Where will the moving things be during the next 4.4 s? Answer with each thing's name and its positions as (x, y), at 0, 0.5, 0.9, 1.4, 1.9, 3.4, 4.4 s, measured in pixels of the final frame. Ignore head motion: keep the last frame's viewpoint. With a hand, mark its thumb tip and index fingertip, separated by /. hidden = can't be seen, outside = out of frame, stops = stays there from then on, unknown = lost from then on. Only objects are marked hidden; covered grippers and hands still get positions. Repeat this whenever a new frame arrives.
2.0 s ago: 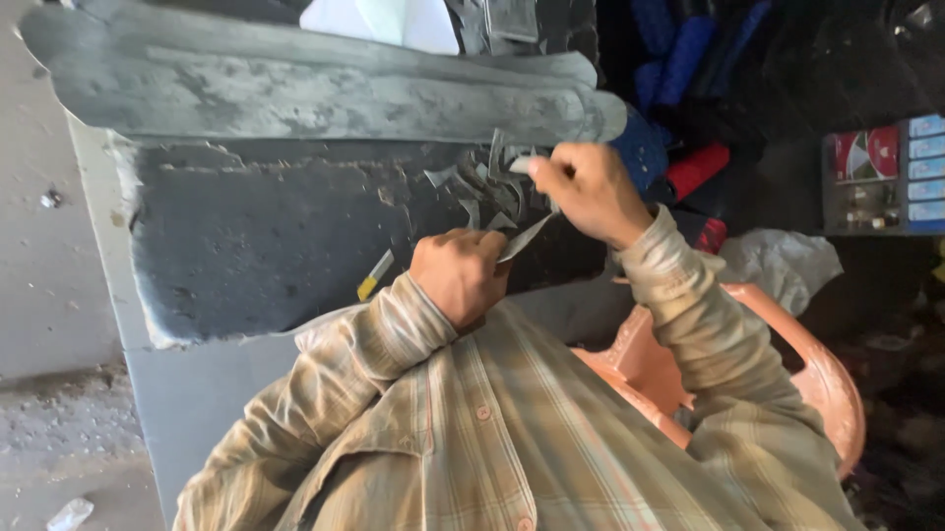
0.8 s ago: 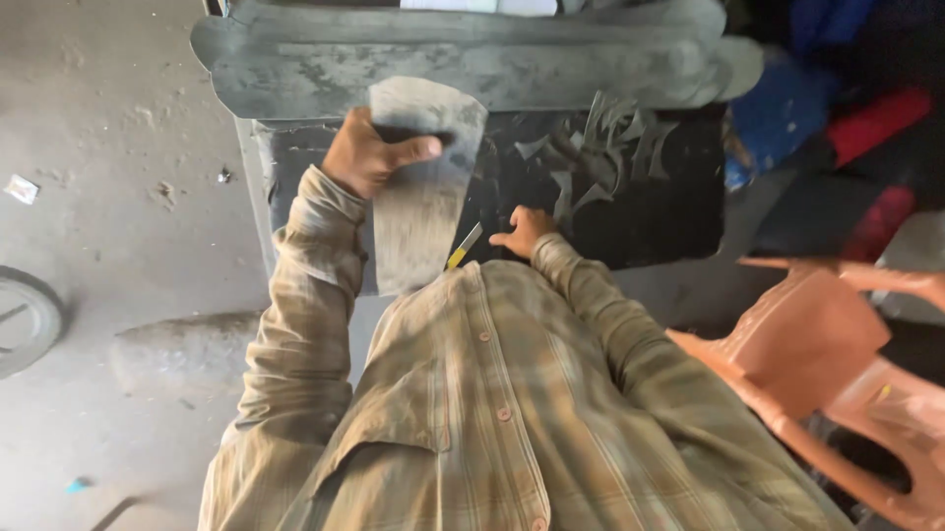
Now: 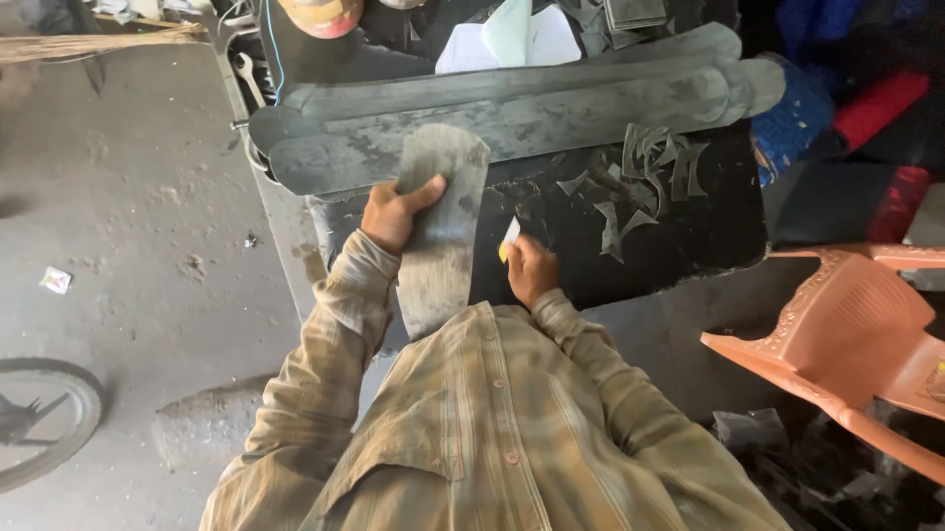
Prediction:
yellow utility knife: (508, 242) (531, 174) (563, 80) hidden hidden (730, 287) (772, 173)
long grey rubber strip: (440, 233) (469, 243) (535, 263) (490, 194) (508, 213) (461, 161) (461, 161)
curved grey rubber offcut: hidden hidden hidden (425, 207) (496, 147) hidden hidden
left hand: (437, 180)/(432, 191) (464, 209)/(467, 218) (514, 275)/(498, 265) (478, 226)/(468, 231) (493, 236)/(476, 247) (613, 28)/(580, 4) outside
right hand: (507, 246)/(512, 251) (520, 191)/(520, 191) (558, 90)/(561, 83) (468, 218)/(450, 194) (519, 175)/(511, 148) (739, 280)/(731, 279) (770, 181)/(761, 178)

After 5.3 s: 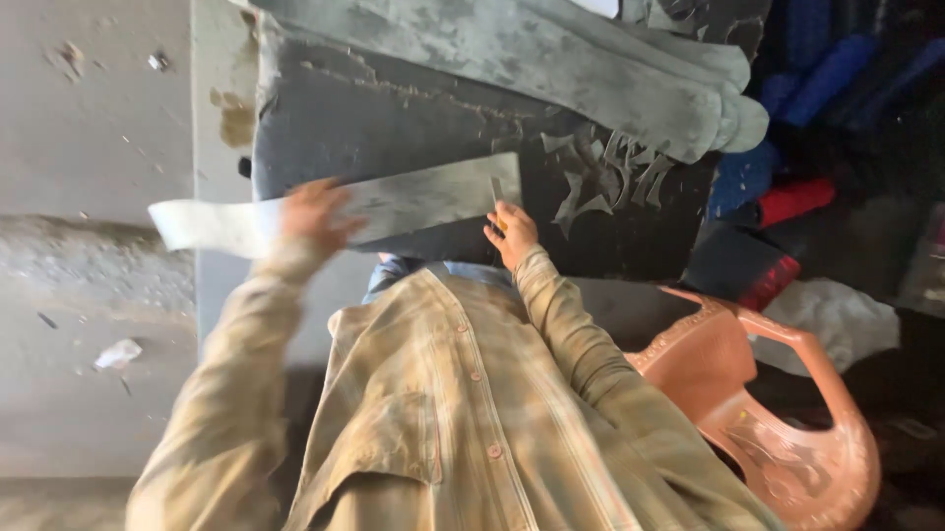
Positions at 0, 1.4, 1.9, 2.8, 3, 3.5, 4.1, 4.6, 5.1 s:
yellow utility knife: (498, 205) (450, 134) (472, 140) (480, 173) (472, 175) (452, 186) (503, 181) (541, 190) hidden
long grey rubber strip: (362, 209) (332, 205) (335, 197) (332, 189) (321, 181) (307, 182) (421, 191) (465, 224) (522, 216)
left hand: (360, 222)/(347, 191) (431, 190)/(426, 158) (431, 186)/(429, 154) (433, 181)/(432, 147) (426, 175)/(424, 139) (416, 175)/(413, 138) (437, 167)/(421, 146) (479, 198)/(478, 201) (541, 191)/(543, 197)
right hand: (501, 204)/(497, 201) (472, 145)/(451, 129) (495, 154)/(476, 136) (482, 204)/(485, 169) (465, 206)/(476, 173) (433, 208)/(457, 188) (463, 204)/(485, 192) (511, 215)/(563, 201) (568, 210)/(585, 216)

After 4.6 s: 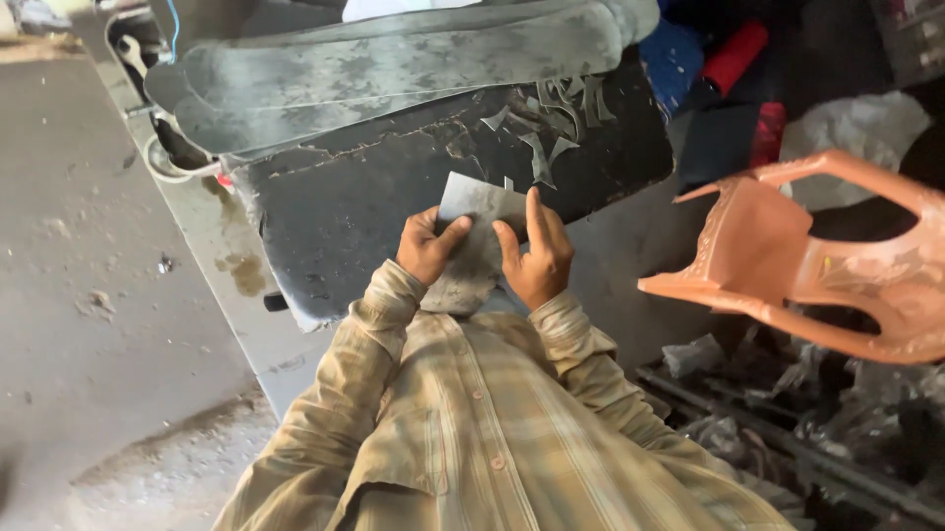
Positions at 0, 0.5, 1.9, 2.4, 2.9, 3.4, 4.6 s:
long grey rubber strip: (472, 248) (518, 219) (540, 202) (547, 213) (562, 208) (564, 204) (571, 212)
left hand: (467, 221)/(469, 224) (513, 185)/(519, 190) (528, 189)/(529, 189) (544, 194)/(546, 188) (551, 194)/(551, 188) (556, 190)/(552, 189) (568, 208)/(566, 195)
right hand: (497, 221)/(533, 185) (542, 189)/(559, 186) (592, 188)/(584, 181) (593, 167)/(588, 174) (593, 194)/(605, 182) (573, 170)/(556, 145) (558, 193)/(545, 184)

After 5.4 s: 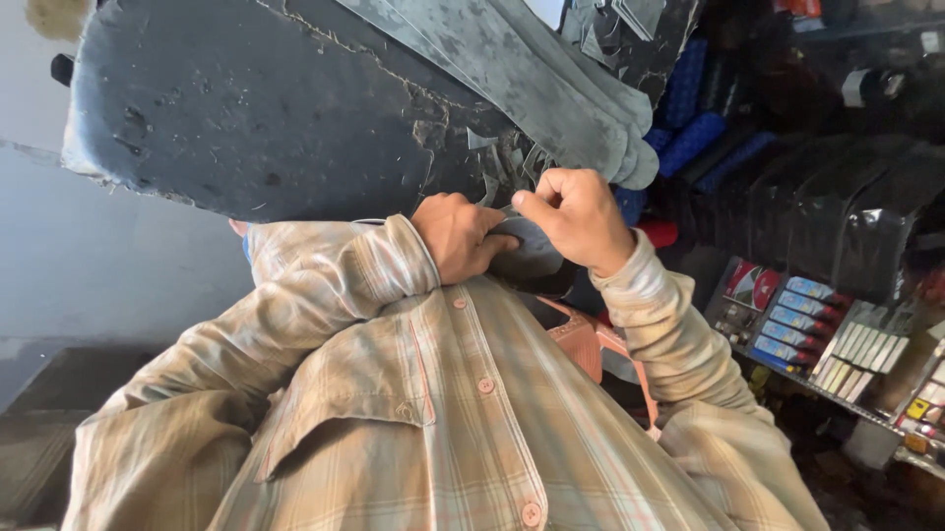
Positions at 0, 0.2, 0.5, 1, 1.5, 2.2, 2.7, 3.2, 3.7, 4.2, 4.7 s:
long grey rubber strip: (524, 254) (531, 251) (530, 248) (527, 251) (529, 250) (514, 227) (502, 231) (500, 243) (505, 267) (520, 268) (516, 200)
left hand: (509, 249)/(491, 238) (511, 244)/(488, 236) (512, 243)/(489, 234) (511, 248)/(492, 239) (510, 245)/(489, 237) (502, 220)/(471, 215) (502, 249)/(509, 237) (499, 255)/(504, 246) (499, 267)/(513, 260) (485, 270)/(524, 255) (485, 208)/(515, 193)
right hand: (519, 198)/(544, 215) (528, 197)/(540, 218) (539, 189)/(560, 217) (549, 191)/(559, 223) (540, 199)/(549, 226) (565, 220)/(571, 210) (522, 236)/(543, 216) (522, 245)/(534, 242) (529, 246)/(520, 258) (548, 266)/(554, 271) (615, 220)/(606, 221)

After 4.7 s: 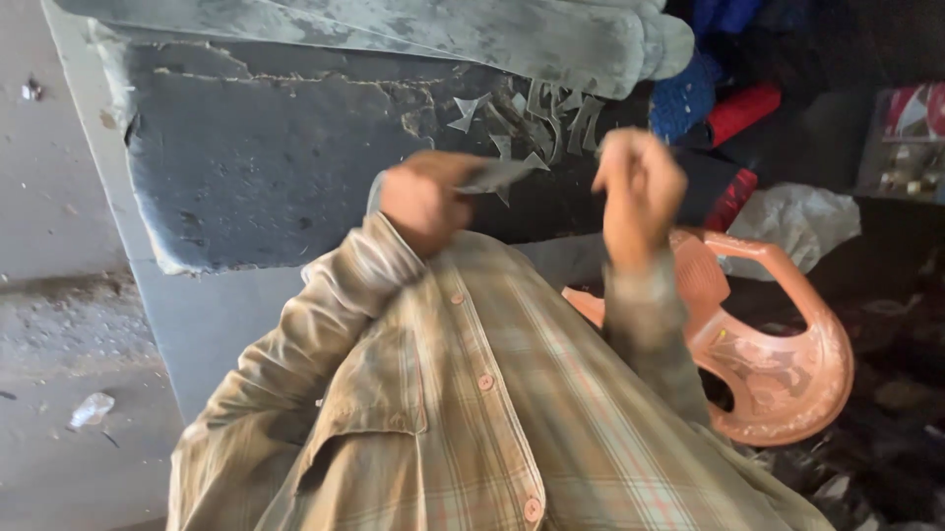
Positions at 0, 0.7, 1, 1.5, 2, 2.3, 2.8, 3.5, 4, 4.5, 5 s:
yellow utility knife: (455, 197) (470, 198) (483, 185) (526, 187) (529, 183) (521, 169) (506, 144) (518, 177) (528, 203) stops
long grey rubber strip: (490, 176) (428, 161) (450, 175) (474, 215) (488, 190) (495, 151) (452, 161) (462, 144) (500, 177) (506, 192) (480, 162)
left hand: (464, 196)/(484, 170) (421, 177)/(429, 129) (434, 214)/(454, 142) (505, 193)/(491, 188) (510, 147)/(501, 146) (503, 104)/(492, 113) (492, 96)/(472, 145) (497, 89)/(480, 125) (518, 106)/(486, 142) (530, 120)/(491, 150) (487, 81)/(463, 121)
right hand: (607, 151)/(600, 154) (472, 179)/(477, 171) (497, 162)/(493, 157) (534, 188)/(529, 180) (541, 182)/(538, 176) (492, 211)/(489, 203) (527, 117)/(529, 109) (461, 169)/(453, 151) (542, 172)/(545, 166) (542, 150)/(541, 149) (496, 219)/(494, 214)

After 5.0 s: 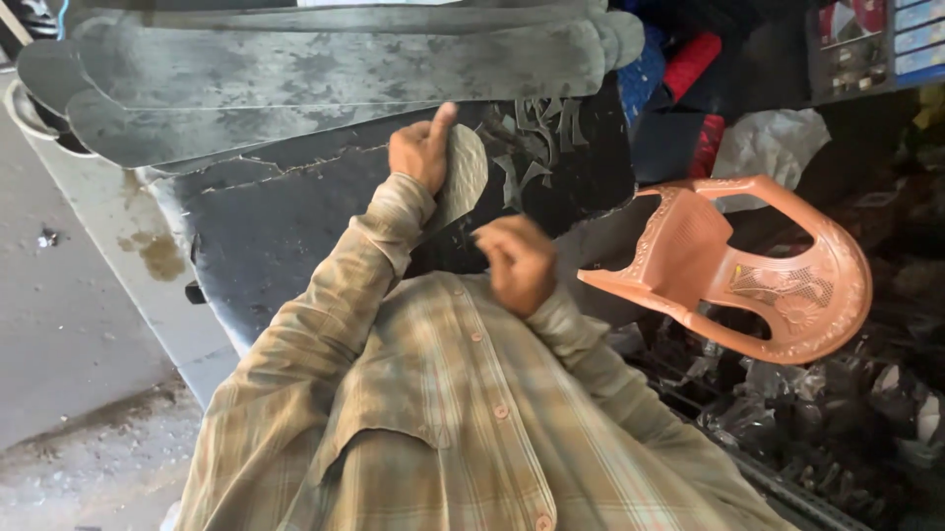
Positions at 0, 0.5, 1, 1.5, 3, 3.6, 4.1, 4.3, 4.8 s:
yellow utility knife: (505, 207) (504, 205) (485, 179) (467, 153) (456, 134) (529, 130) (560, 118) (561, 102) hidden
long grey rubber strip: (461, 180) (429, 190) (447, 189) (449, 204) (412, 223) (439, 206) (442, 220) (448, 197) (475, 181)
left hand: (446, 106)/(436, 147) (459, 110)/(443, 160) (467, 118)/(462, 167) (461, 142)/(466, 175) (356, 166)/(406, 143) (358, 162)/(363, 167) (416, 162)/(403, 137) (417, 160)/(389, 143) (462, 192)/(437, 203)
right hand: (484, 234)/(481, 230) (496, 220)/(487, 209) (431, 203)/(427, 199) (479, 156)/(479, 159) (425, 159)/(439, 151) (484, 133)/(493, 141) (539, 132)/(537, 136) (531, 114)/(531, 120) (579, 138)/(587, 130)

